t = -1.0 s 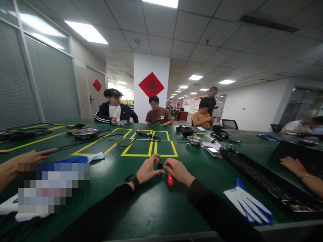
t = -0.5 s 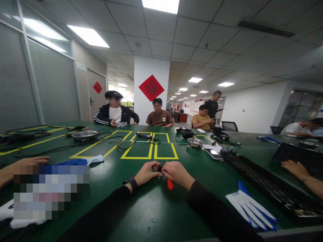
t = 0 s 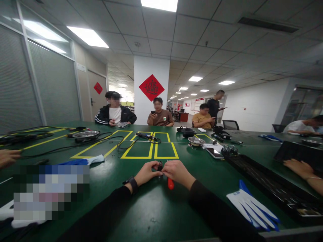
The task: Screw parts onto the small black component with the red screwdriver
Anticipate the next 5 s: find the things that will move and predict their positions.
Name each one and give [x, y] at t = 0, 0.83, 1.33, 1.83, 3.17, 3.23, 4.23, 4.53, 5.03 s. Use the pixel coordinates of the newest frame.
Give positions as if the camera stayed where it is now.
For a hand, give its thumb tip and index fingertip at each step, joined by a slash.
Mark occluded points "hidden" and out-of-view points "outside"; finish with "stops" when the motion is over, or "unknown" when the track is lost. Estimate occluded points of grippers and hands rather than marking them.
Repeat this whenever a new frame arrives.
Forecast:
red and black screwdriver: [171, 183] [171, 183] [172, 180] [170, 177] [186, 155] [186, 155] [181, 156] [181, 156] [179, 153]
right hand: [163, 173]/[164, 173] [165, 172]/[164, 172] [173, 172]/[167, 174] [172, 170]/[168, 171] [179, 160]/[177, 156] [178, 160]/[177, 156] [174, 162]/[173, 158] [174, 162]/[172, 158] [171, 160]/[174, 155]

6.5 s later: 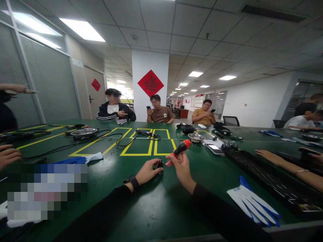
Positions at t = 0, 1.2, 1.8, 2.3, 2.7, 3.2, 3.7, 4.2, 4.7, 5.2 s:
red and black screwdriver: [180, 149] [180, 150] [180, 149] [177, 148] [178, 148] [178, 149] [181, 149] [179, 148] [154, 189] [141, 218]
small black component: [160, 165] [160, 165] [160, 163] [161, 164] [160, 165] [160, 165] [160, 164] [160, 165] [161, 161] [163, 159]
left hand: [162, 169]/[162, 166] [163, 168]/[162, 166] [164, 169]/[163, 167] [165, 168]/[164, 166] [164, 168]/[163, 166] [164, 167]/[162, 166] [163, 168]/[163, 166] [163, 168]/[163, 165] [164, 164]/[164, 164] [168, 162]/[167, 160]
right hand: [172, 156]/[175, 152] [172, 156]/[175, 152] [171, 157]/[176, 152] [173, 155]/[174, 152] [176, 155]/[174, 151] [174, 156]/[173, 151] [174, 156]/[175, 150] [176, 155]/[175, 150] [166, 168]/[161, 162] outside/[127, 227]

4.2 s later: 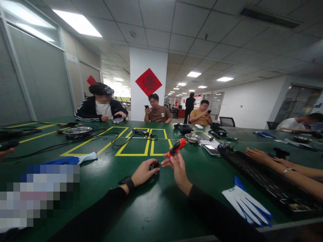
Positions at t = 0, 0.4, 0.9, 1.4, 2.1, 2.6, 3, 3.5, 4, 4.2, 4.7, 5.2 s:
red and black screwdriver: [176, 149] [149, 190] [135, 220] [170, 151] [185, 152] [179, 153] [180, 147] [172, 148] [179, 148] [181, 151] [185, 152] [185, 153]
small black component: [156, 165] [157, 161] [160, 159] [156, 163] stops
left hand: [159, 168]/[159, 166] [161, 165]/[161, 164] [164, 162]/[163, 160] [160, 166]/[158, 166] [161, 168]/[159, 165] [160, 170]/[160, 163] [159, 170]/[159, 163] [159, 170]/[159, 164] [158, 168]/[159, 156] [157, 169]/[159, 155] [159, 170]/[160, 162] [161, 169]/[160, 163]
right hand: [172, 156]/[172, 151] [163, 168]/[157, 162] outside/[120, 230] [165, 159]/[163, 152] [175, 153]/[173, 151] [171, 157]/[169, 155] [176, 153]/[174, 156] [171, 153]/[171, 158] [177, 151]/[174, 155] [176, 152]/[176, 155] [177, 154]/[176, 154] [177, 156]/[176, 155]

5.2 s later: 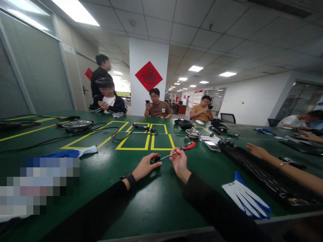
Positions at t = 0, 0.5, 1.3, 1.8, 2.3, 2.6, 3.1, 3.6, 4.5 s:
red and black screwdriver: [186, 148] [186, 148] [185, 147] [182, 145] [182, 148] [177, 149] [178, 148] [177, 145] [177, 140]
right hand: [178, 151]/[177, 150] [179, 150]/[178, 150] [177, 151]/[176, 150] [172, 150]/[172, 147] [170, 152]/[169, 149] [167, 154]/[166, 151] [167, 154]/[167, 150] [170, 152]/[169, 147] [172, 149]/[172, 143]

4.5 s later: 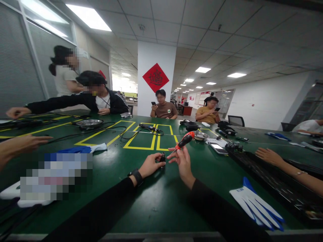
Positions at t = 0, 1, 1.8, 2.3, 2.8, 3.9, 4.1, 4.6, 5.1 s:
red and black screwdriver: [183, 142] [186, 145] [183, 145] [186, 147] [186, 148] [184, 145] [188, 151] [199, 156] [196, 156]
left hand: [165, 164]/[164, 161] [165, 164]/[165, 160] [165, 164]/[165, 160] [165, 164]/[164, 161] [165, 163]/[165, 160] [165, 163]/[165, 160] [165, 163]/[165, 161] [164, 165]/[163, 152] [166, 164]/[163, 162]
right hand: [179, 150]/[178, 145] [179, 151]/[181, 148] [179, 152]/[179, 146] [176, 152]/[181, 147] [175, 152]/[181, 148] [178, 152]/[179, 147] [177, 151]/[179, 152] [193, 151]/[191, 154] [188, 152]/[188, 154]

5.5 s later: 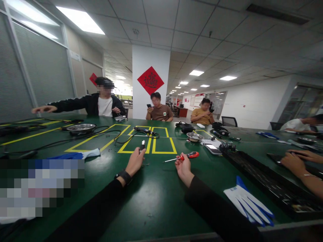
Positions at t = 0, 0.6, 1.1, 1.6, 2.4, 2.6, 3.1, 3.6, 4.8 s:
red and black screwdriver: [188, 156] [186, 154] [185, 154] [184, 154] [182, 155] [177, 153] [177, 155] [176, 156] [174, 156]
small black component: [142, 147] [110, 153] [112, 151] [115, 149] [163, 161] [163, 162] [161, 165] [161, 170] [161, 170]
left hand: [145, 150]/[145, 153] [107, 152]/[105, 152] [115, 142]/[114, 144] [117, 140]/[117, 143] [165, 163]/[166, 162] [165, 164]/[167, 164] [165, 170]/[166, 167] [145, 154]/[144, 155] [147, 162]/[148, 154]
right hand: [182, 153]/[182, 156] [180, 153]/[179, 156] [179, 153]/[178, 156] [178, 153]/[178, 156] [178, 152]/[175, 154] [172, 152]/[170, 155] [171, 154]/[173, 153] [174, 153]/[173, 154] [172, 153]/[171, 155]

